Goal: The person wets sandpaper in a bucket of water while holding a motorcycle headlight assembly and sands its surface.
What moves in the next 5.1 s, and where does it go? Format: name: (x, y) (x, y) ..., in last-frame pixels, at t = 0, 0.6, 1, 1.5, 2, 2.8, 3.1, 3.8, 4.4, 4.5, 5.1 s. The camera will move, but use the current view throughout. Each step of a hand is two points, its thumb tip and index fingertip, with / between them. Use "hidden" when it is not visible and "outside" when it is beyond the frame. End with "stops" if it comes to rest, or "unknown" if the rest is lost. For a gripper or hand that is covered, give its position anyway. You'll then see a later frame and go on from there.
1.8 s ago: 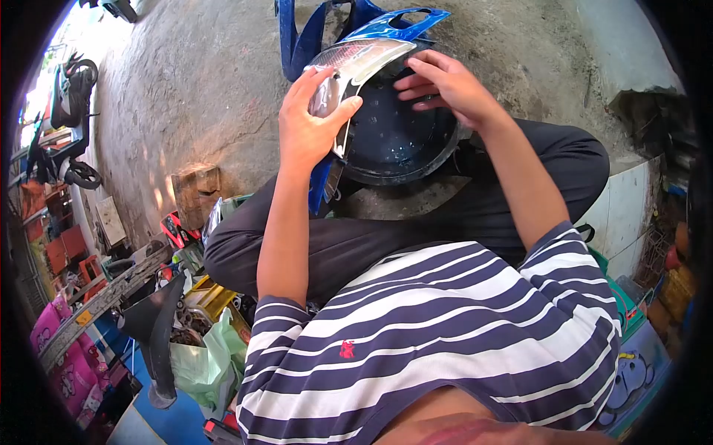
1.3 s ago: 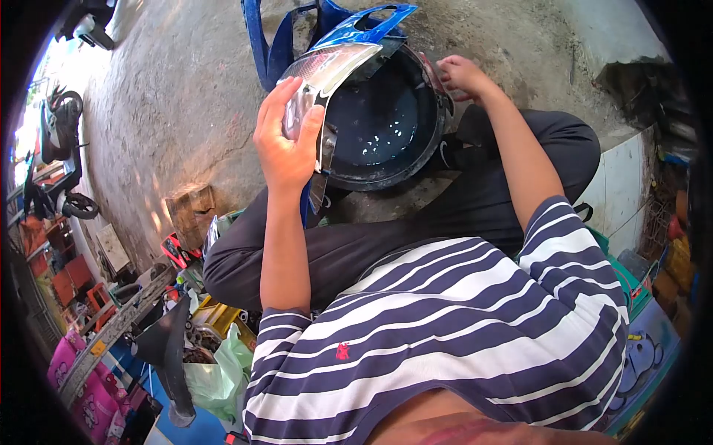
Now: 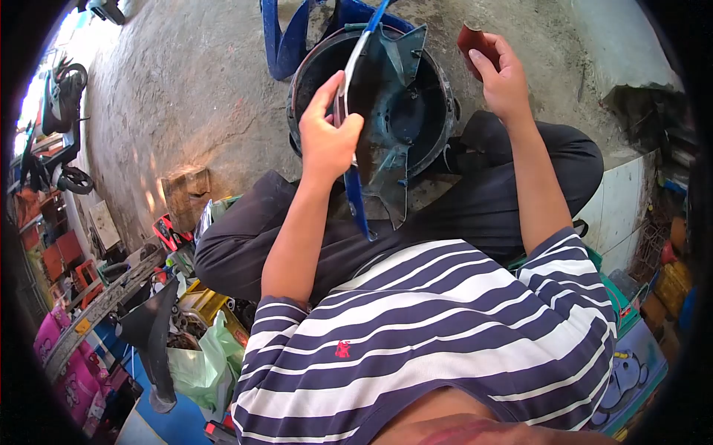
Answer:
blue and chrome motorcycle headlight assembly: (368, 106) (337, 60) (396, 95) (333, 100) (358, 82) (367, 78) (351, 61) (371, 63) (385, 60) (385, 59) (358, 74)
piece of sandpaper: (476, 49) (466, 53) (473, 53) (474, 54) (484, 61) (458, 79) (450, 74) (454, 73) (453, 70) (453, 70) (479, 66)
left hand: (353, 116)/(342, 75) (345, 120)/(360, 64) (391, 124)/(407, 80) (301, 106)/(285, 63) (400, 122)/(418, 97) (381, 100)/(371, 58) (352, 61)/(324, 14) (366, 64)/(341, 20) (370, 81)/(331, 54) (370, 78)/(337, 57) (311, 57)/(302, 51)
right hand: (468, 50)/(467, 37) (462, 55)/(459, 41) (470, 58)/(467, 40) (470, 58)/(467, 41) (480, 63)/(478, 47) (455, 79)/(450, 67) (446, 80)/(445, 64) (452, 77)/(445, 57) (450, 74)/(444, 57) (450, 75)/(445, 57) (477, 67)/(475, 49)

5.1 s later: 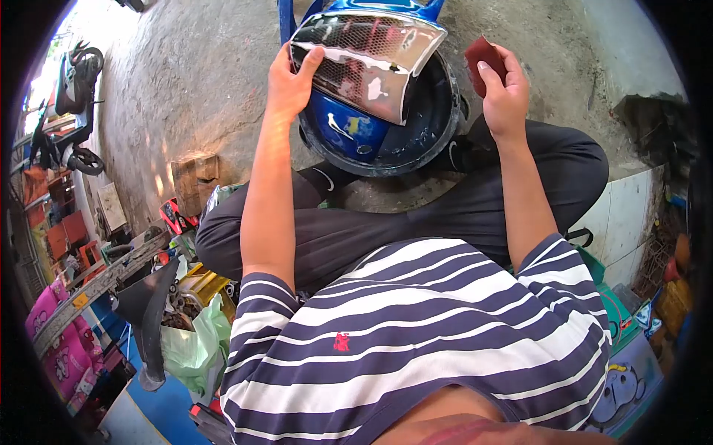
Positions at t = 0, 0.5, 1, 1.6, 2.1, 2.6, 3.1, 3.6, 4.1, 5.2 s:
blue and chrome motorcycle headlight assembly: (365, 65) (361, 64) (361, 62) (374, 83) (390, 91) (406, 95) (398, 94) (399, 94) (396, 80) (397, 74)
piece of sandpaper: (483, 61) (483, 60) (481, 59) (473, 67) (472, 76) (473, 94) (451, 112) (513, 89) (453, 90) (478, 73)
left hand: (321, 46)/(313, 42) (306, 34)/(310, 29) (300, 21)/(306, 11) (330, 42)/(317, 28) (401, 88)/(382, 44) (402, 137)/(413, 54) (410, 139)/(409, 59) (411, 136)/(405, 52) (403, 131)/(420, 71) (422, 122)/(424, 64)
right hand: (481, 61)/(479, 45) (481, 60)/(479, 43) (480, 59)/(479, 42) (468, 65)/(462, 47) (465, 74)/(463, 61) (477, 108)/(468, 92) (456, 130)/(443, 120) (508, 97)/(510, 86) (455, 113)/(443, 94) (479, 90)/(466, 73)

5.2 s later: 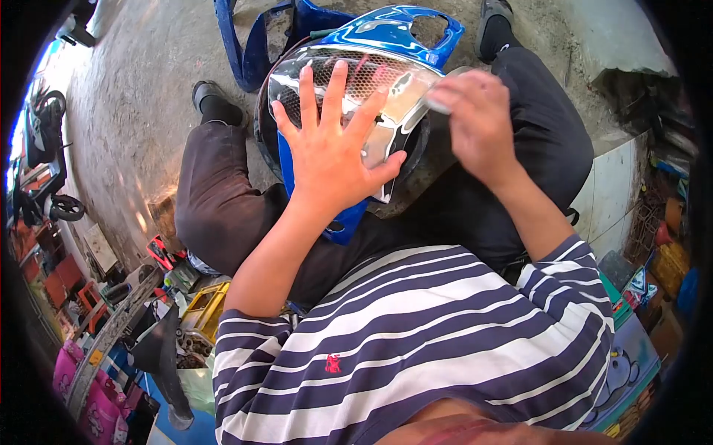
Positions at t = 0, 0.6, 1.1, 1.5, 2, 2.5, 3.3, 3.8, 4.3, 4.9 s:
piece of sandpaper: (448, 92) (445, 104) (455, 95) (430, 118) (431, 120) (443, 101) (461, 88) (461, 85) (444, 102) (452, 92)
left hand: (389, 154)/(383, 92) (385, 144)/(389, 96) (386, 133)/(389, 93) (386, 132)/(391, 92) (387, 132)/(391, 92) (383, 134)/(389, 94) (384, 131)/(389, 90) stops
right hand: (449, 111)/(434, 95) (444, 124)/(429, 107) (454, 110)/(441, 93) (437, 134)/(412, 128) (435, 144)/(409, 138) (442, 121)/(423, 109) (458, 107)/(442, 90) (460, 102)/(446, 88) (451, 120)/(433, 108) (453, 112)/(434, 98)

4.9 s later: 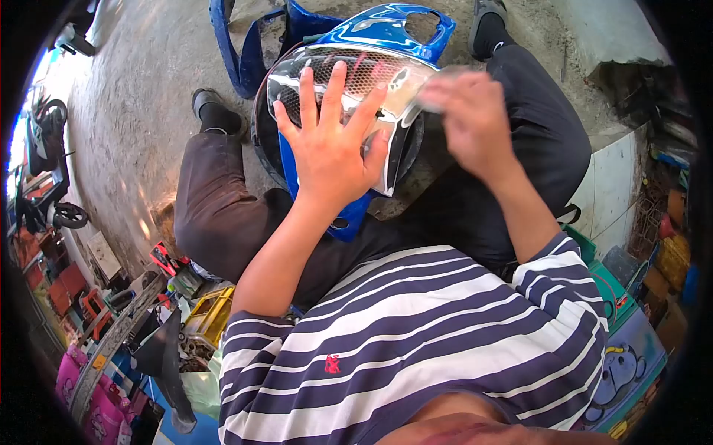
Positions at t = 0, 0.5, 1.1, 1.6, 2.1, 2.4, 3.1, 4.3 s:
piece of sandpaper: (441, 89) (427, 112) (433, 100) (422, 114) (442, 96) (427, 111) (436, 95) (446, 85)
right hand: (443, 109)/(424, 96) (437, 124)/(418, 116) (438, 120)/(419, 108) (426, 142)/(401, 134) (444, 114)/(426, 99) (436, 122)/(416, 110) (439, 115)/(418, 103) (449, 103)/(430, 90)

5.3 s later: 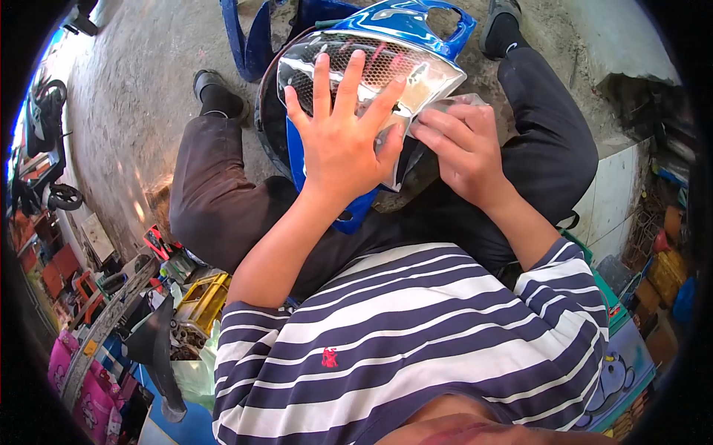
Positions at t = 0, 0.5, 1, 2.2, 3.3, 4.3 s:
piece of sandpaper: (443, 111) (447, 101) (465, 83) (457, 88) (469, 78) (447, 110)
right hand: (436, 141)/(416, 131) (447, 125)/(429, 110) (468, 100)/(449, 86) (457, 113)/(439, 97) (468, 97)/(453, 79) (441, 132)/(420, 124)

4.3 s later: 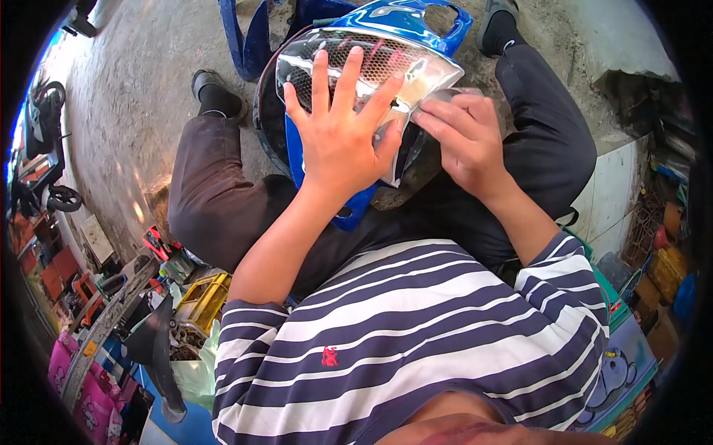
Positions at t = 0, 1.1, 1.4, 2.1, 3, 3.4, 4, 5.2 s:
piece of sandpaper: (444, 105) (432, 112) (436, 105) (454, 84) (435, 113) (455, 84) (453, 91) (440, 106)
right hand: (439, 127)/(418, 119) (435, 131)/(413, 125) (441, 127)/(419, 120) (450, 111)/(433, 97) (433, 140)/(412, 132) (456, 106)/(442, 88) (451, 111)/(436, 98) (440, 126)/(423, 115)

